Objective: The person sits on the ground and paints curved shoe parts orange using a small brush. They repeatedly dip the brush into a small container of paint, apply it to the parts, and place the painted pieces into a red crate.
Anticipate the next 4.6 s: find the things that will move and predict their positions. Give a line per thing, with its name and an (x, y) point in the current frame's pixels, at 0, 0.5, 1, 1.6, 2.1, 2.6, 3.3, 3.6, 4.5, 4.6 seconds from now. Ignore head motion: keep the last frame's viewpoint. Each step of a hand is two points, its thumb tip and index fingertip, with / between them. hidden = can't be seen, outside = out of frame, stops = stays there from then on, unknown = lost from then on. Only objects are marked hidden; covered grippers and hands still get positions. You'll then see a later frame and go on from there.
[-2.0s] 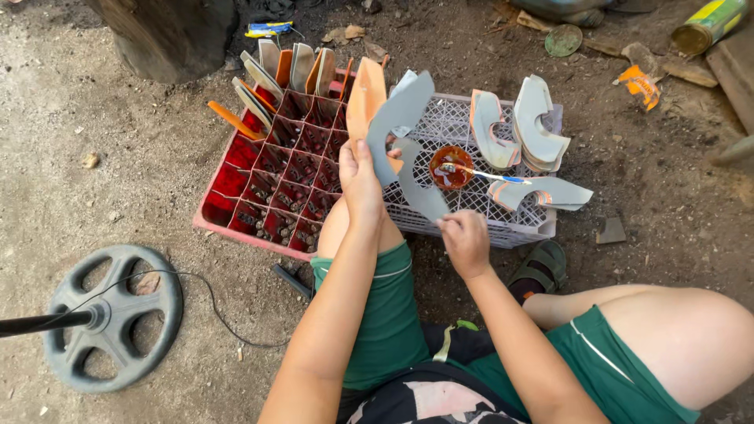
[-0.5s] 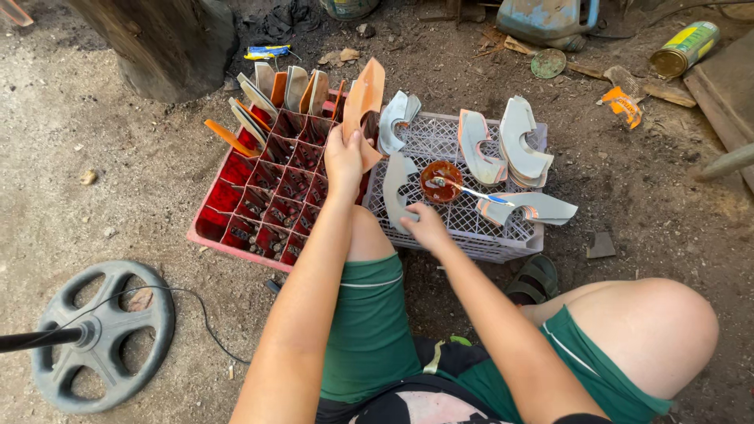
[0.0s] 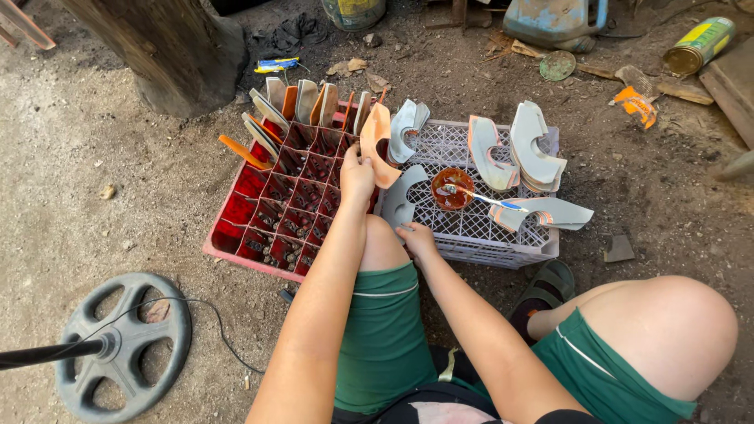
gray curved shoe part: (398, 196) (431, 236) (453, 232) (522, 114) (471, 150) (435, 173) (445, 168) (449, 171) (477, 157) (503, 186)
orange curved shoe part: (373, 144) (399, 153) (409, 189) hidden hidden hidden hidden hidden (407, 188) (407, 188)
pale gray curved shoe part: hidden hidden hidden (445, 165) (420, 164) (421, 135) hidden hidden hidden hidden
left hand: (368, 156)/(358, 140) (393, 164)/(388, 145) (408, 203)/(407, 176) (449, 162)/(455, 156) (412, 155)/(424, 158) (425, 158)/(409, 149) (424, 151)/(419, 140) (439, 151)/(438, 138) (476, 197)/(466, 182) (489, 229)/(479, 197)
right hand: (397, 229)/(401, 224) (447, 260)/(449, 254) (481, 256)/(481, 248) (535, 157)/(528, 145) (498, 180)/(490, 172) (471, 176)/(446, 188) (453, 216)/(461, 188) (455, 221)/(455, 194) (510, 155)/(501, 145) (531, 148)/(502, 154)

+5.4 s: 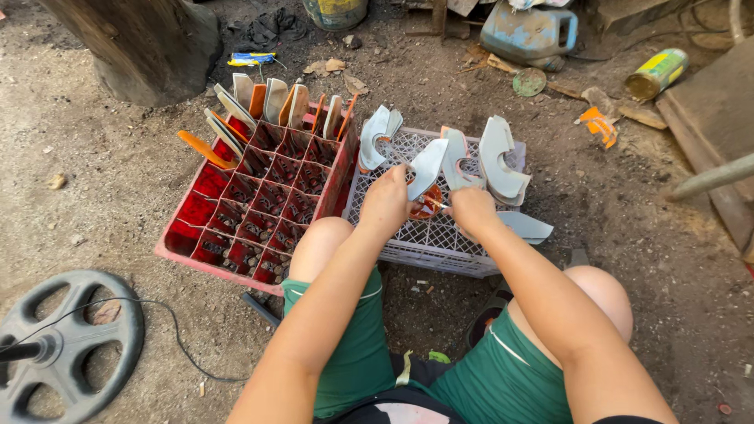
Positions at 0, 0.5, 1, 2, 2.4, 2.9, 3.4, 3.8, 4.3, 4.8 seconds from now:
gray curved shoe part: (426, 167) (426, 172) (421, 173) (405, 173) (411, 170) (408, 172) (414, 175) (414, 172) stops
left hand: (413, 206)/(402, 171) (410, 210)/(406, 185) (409, 209)/(401, 176) (413, 205)/(391, 187) (416, 202)/(400, 185) (414, 203)/(398, 190) (417, 204)/(402, 189) (420, 202)/(406, 192) stops
right hand: (446, 215)/(456, 207) (450, 211)/(450, 204) (446, 210)/(445, 199) (441, 213)/(445, 206) (433, 217)/(435, 211) (438, 230)/(439, 226) (440, 223)/(442, 221) (437, 218)/(440, 215) (435, 215)/(439, 210) (423, 220)/(429, 214)

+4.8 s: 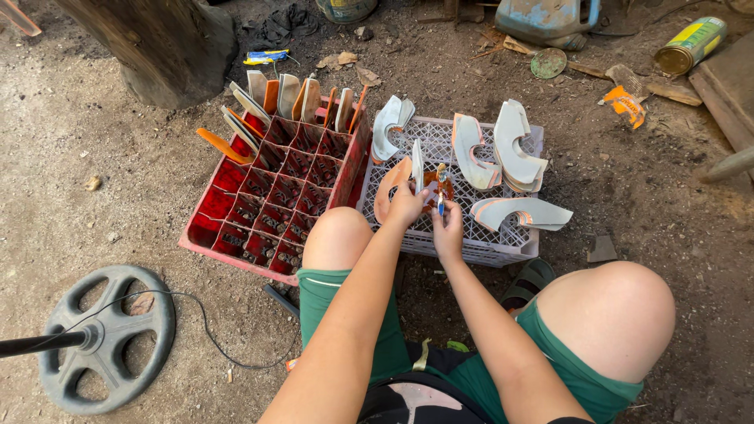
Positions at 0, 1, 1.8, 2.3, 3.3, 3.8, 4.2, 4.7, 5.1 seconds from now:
blue and white toothbrush: (441, 194) (447, 198) (462, 169) (474, 158) (454, 173) (463, 168) (466, 162) (470, 156) (447, 179)
gray curved shoe part: (418, 165) (417, 140) (421, 152) (430, 157) (437, 168) (430, 161) (436, 162) (430, 156) (425, 155)
left hand: (427, 190)/(414, 187) (411, 177)/(399, 159) (399, 181)/(403, 160) (403, 182)/(406, 166) (413, 189)/(419, 170) (407, 190)/(411, 172) (410, 188)/(418, 169) (406, 190)/(410, 169) (407, 190)/(404, 168)
right hand: (434, 209)/(440, 203) (442, 208)/(450, 203) (472, 188)/(475, 175) (471, 181)/(474, 170) (467, 186)/(470, 176) (472, 190)/(473, 182) (474, 183)/(475, 174) (478, 180)/(480, 170) (464, 193)/(459, 184)

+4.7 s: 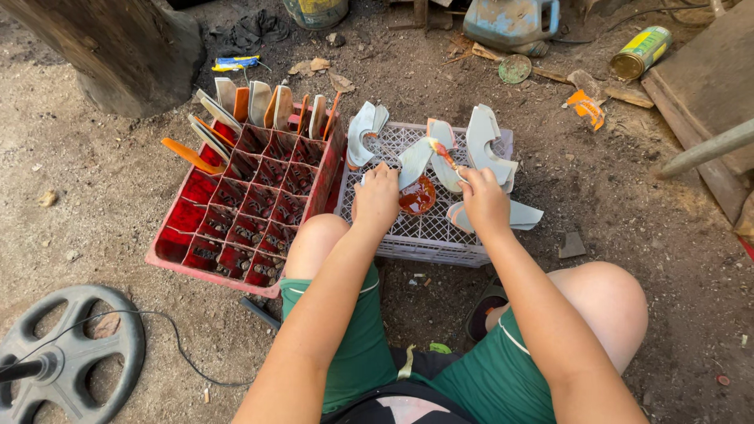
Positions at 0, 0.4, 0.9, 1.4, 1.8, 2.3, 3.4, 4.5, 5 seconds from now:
blue and white toothbrush: (451, 163) (429, 185) (462, 157) (429, 167) (454, 156) (429, 173) (457, 162) (473, 157) (433, 201)
gray curved shoe part: (412, 163) (407, 162) (417, 168) (406, 173) (412, 178) (409, 181) (410, 180) (410, 178) (402, 177)
left hand: (390, 197)/(393, 176) (390, 197)/(386, 175) (401, 197)/(395, 178) (388, 175)/(408, 171) (394, 180)/(412, 178) (393, 181)/(413, 180) (394, 178)/(410, 177) (390, 180)/(408, 178) (387, 176)/(402, 168)
right hand: (460, 185)/(461, 175) (447, 199)/(441, 190) (470, 179)/(470, 169) (451, 182)/(453, 171) (456, 185)/(457, 176) (455, 186)/(456, 181) (457, 189)/(460, 181) (472, 177)/(475, 167) (453, 212)/(446, 205)

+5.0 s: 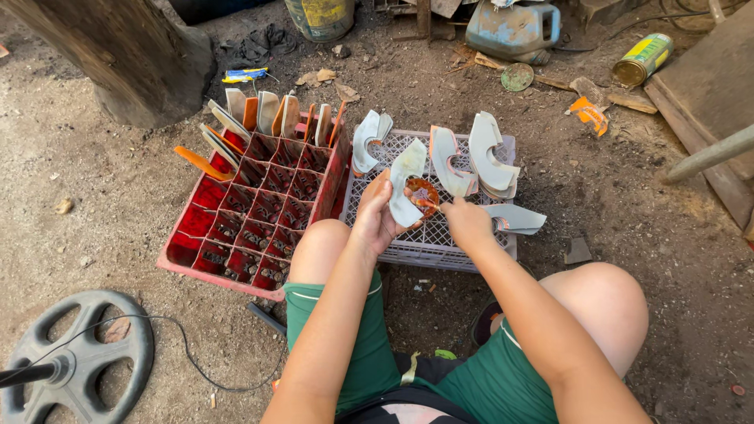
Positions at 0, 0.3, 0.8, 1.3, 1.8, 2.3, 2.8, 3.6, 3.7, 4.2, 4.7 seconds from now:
blue and white toothbrush: (434, 206) (452, 176) (426, 183) (458, 167) (477, 151) (469, 160) (454, 166) (425, 186) (451, 164) (434, 172) (455, 165)
gray curved shoe part: (402, 183) (400, 181) (405, 188) (410, 185) (410, 181) (412, 186) (405, 179) (406, 185) (408, 186) (406, 181) (389, 160)
left hand: (387, 182)/(401, 174) (383, 182)/(395, 167) (391, 183)/(410, 182) (394, 186)/(411, 187) (389, 185)/(409, 183) (392, 190)/(413, 189) (385, 185)/(404, 180) (389, 185)/(407, 183) (391, 186)/(409, 185) (387, 185)/(407, 181) (387, 180)/(404, 173)
right hand: (453, 217)/(446, 210) (464, 193)/(464, 184) (448, 197)/(447, 187) (460, 187)/(462, 179) (482, 179)/(483, 166) (478, 183)/(479, 169) (469, 188)/(470, 174) (453, 195)/(451, 187) (457, 189)/(457, 180) (458, 185)/(461, 175) (457, 179)/(449, 181)

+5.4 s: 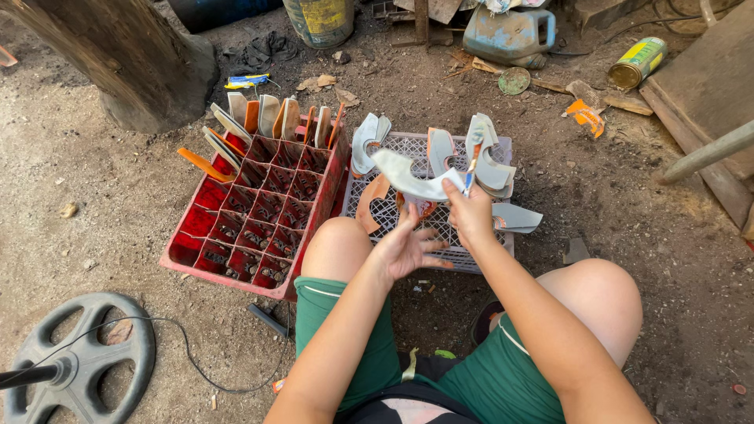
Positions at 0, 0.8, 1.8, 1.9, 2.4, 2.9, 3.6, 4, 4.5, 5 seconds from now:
blue and white toothbrush: (472, 165) (480, 144) (450, 186) (441, 191) (449, 182) (437, 192) (460, 180) (468, 174) (458, 180) (456, 169)
gray curved shoe part: (415, 183) (446, 186) (405, 167) (412, 167) (418, 171) (423, 183) (429, 190) (427, 186) (423, 178) (418, 172)
left hand: (411, 205)/(418, 204) (411, 205)/(424, 183) (390, 196)/(382, 174) (393, 198)/(390, 182) (394, 200)/(395, 186) (392, 192)/(400, 186) (392, 194)/(402, 190) (392, 194)/(404, 186) (391, 197)/(402, 182) (394, 200)/(399, 180)
right hand: (450, 180)/(451, 186) (467, 166)/(468, 178) (456, 199)/(459, 190) (450, 204)/(453, 196) (455, 199)/(458, 193) (458, 196)/(461, 189) (473, 193)/(475, 187) (473, 191)/(473, 186) (476, 191)/(476, 184) (466, 188)/(466, 179)

